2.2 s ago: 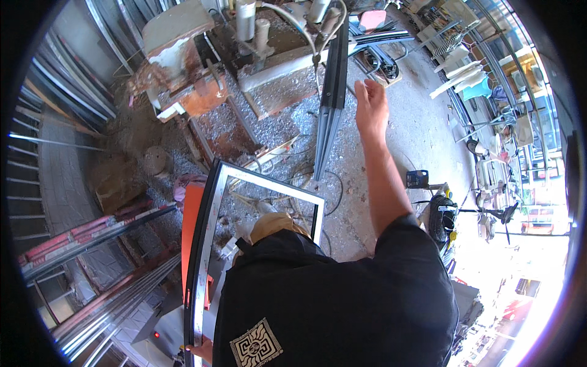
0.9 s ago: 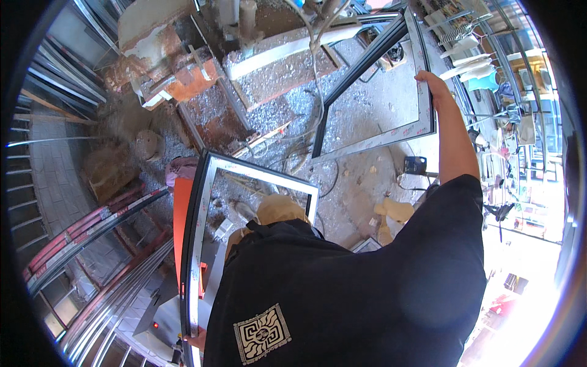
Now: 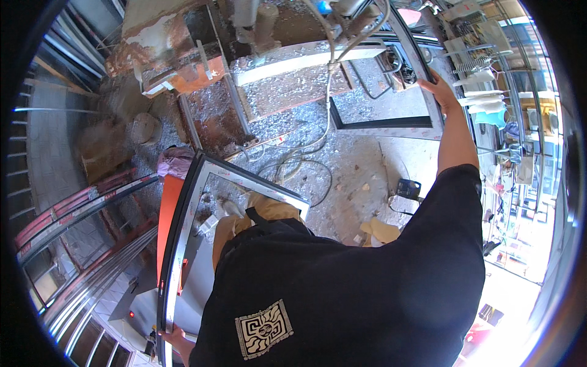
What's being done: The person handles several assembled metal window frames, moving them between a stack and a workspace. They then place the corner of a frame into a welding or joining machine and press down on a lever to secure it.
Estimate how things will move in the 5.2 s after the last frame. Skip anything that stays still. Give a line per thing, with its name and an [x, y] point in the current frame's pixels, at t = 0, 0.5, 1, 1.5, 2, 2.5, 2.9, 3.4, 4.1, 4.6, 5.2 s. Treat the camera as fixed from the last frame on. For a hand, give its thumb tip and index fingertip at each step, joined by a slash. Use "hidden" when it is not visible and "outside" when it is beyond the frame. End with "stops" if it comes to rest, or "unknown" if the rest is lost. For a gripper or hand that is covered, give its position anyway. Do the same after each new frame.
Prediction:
dark metal window frame with white film: [385, 81] [380, 81] [369, 82] [361, 83] [361, 83] hidden hidden hidden hidden hidden hidden
dark metal window frame with white film: [229, 252] [228, 249] [226, 249] [228, 258] [208, 291] [201, 320] [210, 321] [214, 314] [228, 287] [223, 286] [219, 290]
left hand: [151, 321]/[156, 314] [153, 326]/[158, 316] [148, 321]/[154, 312] [154, 327]/[159, 316] [170, 317]/[165, 310] [161, 309]/[170, 298] [261, 325]/[273, 333] [271, 305]/[275, 306] [289, 276]/[297, 276] [282, 277]/[290, 278] [274, 292]/[287, 294]
right hand: [417, 78]/[421, 65] [402, 82]/[413, 68] [380, 90]/[394, 72] [389, 74]/[408, 65] [180, 296]/[157, 298] [175, 282]/[162, 290] [176, 275]/[159, 285] [175, 270]/[158, 281] [178, 237]/[168, 244] [174, 230]/[167, 235] [174, 231]/[166, 236]

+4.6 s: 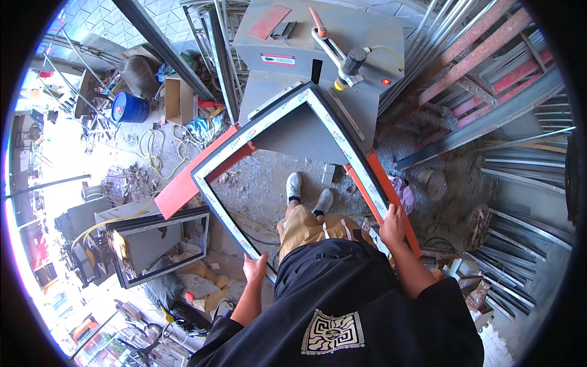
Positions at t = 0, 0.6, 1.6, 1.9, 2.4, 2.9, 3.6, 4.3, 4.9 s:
left hand: [265, 253]/[253, 250] [258, 243]/[240, 240] [260, 137]/[257, 113] [269, 130]/[268, 109] [263, 127]/[267, 110] [264, 128]/[267, 111] [264, 125]/[268, 111] [265, 126]/[268, 111] [267, 129]/[268, 111]
right hand: [388, 218]/[390, 204] [388, 216]/[391, 202] [389, 227]/[394, 211] [390, 224]/[394, 208] [388, 225]/[394, 208] [389, 223]/[393, 208] [388, 222]/[394, 206] [351, 166]/[364, 143] [352, 168]/[363, 150]

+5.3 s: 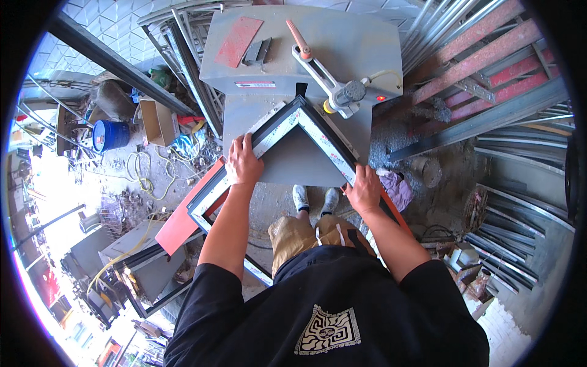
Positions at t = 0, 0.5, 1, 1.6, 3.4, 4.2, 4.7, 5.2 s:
swivel clamp arm with cylinder and orange lever: [328, 79] [328, 79] [328, 79] [328, 79] [311, 72] [309, 79] [315, 81] [307, 87]
left hand: [255, 156]/[249, 132] [260, 155]/[250, 132] [238, 181]/[211, 162] [262, 155]/[251, 131] [255, 150]/[248, 129] stops
right hand: [348, 183]/[357, 164] [349, 182]/[359, 164] [353, 179]/[360, 162] [349, 182]/[358, 165] [299, 113]/[311, 105] [321, 160]/[345, 132] [299, 121]/[319, 105] [332, 154]/[353, 126]

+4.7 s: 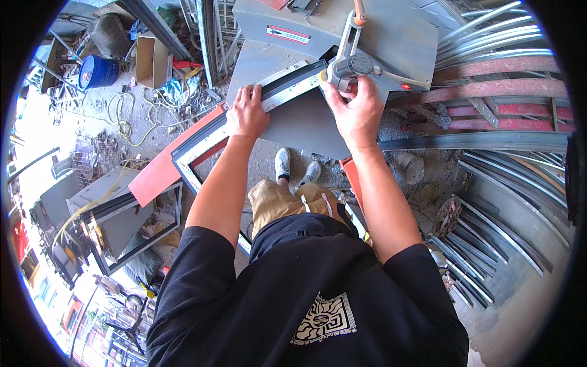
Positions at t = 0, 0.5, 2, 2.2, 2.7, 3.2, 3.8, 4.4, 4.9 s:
right hand: [325, 84]/[349, 74] [342, 126]/[369, 105] [348, 147]/[364, 130] stops

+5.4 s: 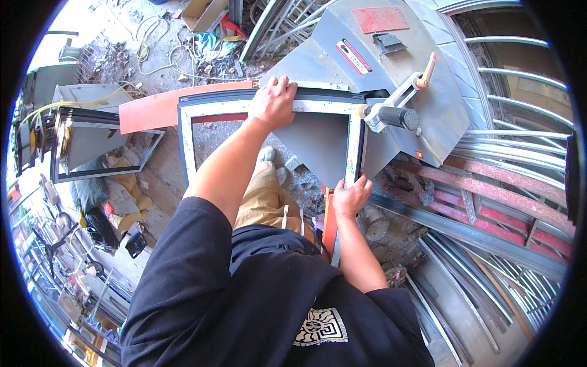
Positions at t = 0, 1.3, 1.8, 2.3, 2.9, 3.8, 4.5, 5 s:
dark metal window frame with white film: [268, 172] [280, 175] [283, 177] [271, 173] [224, 181] [201, 188] [205, 197] [204, 196]
left hand: [289, 107]/[294, 84] [286, 106]/[292, 83] [225, 106]/[199, 82] [196, 153]/[195, 147] [151, 176]/[155, 160] [138, 173]/[144, 156] [142, 174]/[150, 159] [146, 171]/[153, 160]
right hand: [343, 180]/[362, 174] [326, 212]/[354, 204] [326, 246]/[347, 239] [326, 248]/[348, 239] [294, 272]/[317, 263] [262, 276]/[289, 276] [259, 278]/[287, 279] [258, 278]/[285, 279]

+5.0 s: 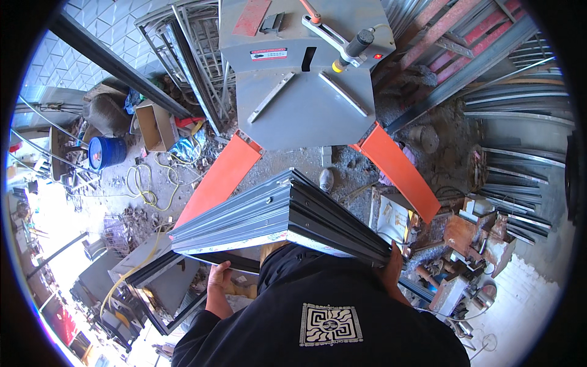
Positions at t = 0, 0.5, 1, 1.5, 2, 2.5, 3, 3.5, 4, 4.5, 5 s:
dark metal window frame with white film: [283, 239] [267, 236] [262, 239] [269, 246] [266, 247] [266, 245] [268, 243] [272, 213] [317, 209] [328, 196] [320, 185]
left hand: [228, 262]/[226, 251] [215, 261]/[212, 250] [216, 269]/[213, 256] [222, 275]/[218, 260] [221, 275]/[215, 260] [221, 274]/[216, 259] [219, 272]/[215, 258] [216, 255]/[210, 247] [248, 217]/[211, 193] [277, 187]/[260, 148] [264, 159]/[262, 130]
right hand: [375, 259]/[395, 239] [366, 251]/[385, 232] [362, 245]/[381, 223] [362, 244]/[377, 223] [359, 242]/[375, 220] [359, 241]/[375, 221] [360, 243]/[375, 222] [368, 251]/[384, 231] [373, 259]/[386, 245] [362, 274]/[370, 268] [336, 277]/[344, 272]

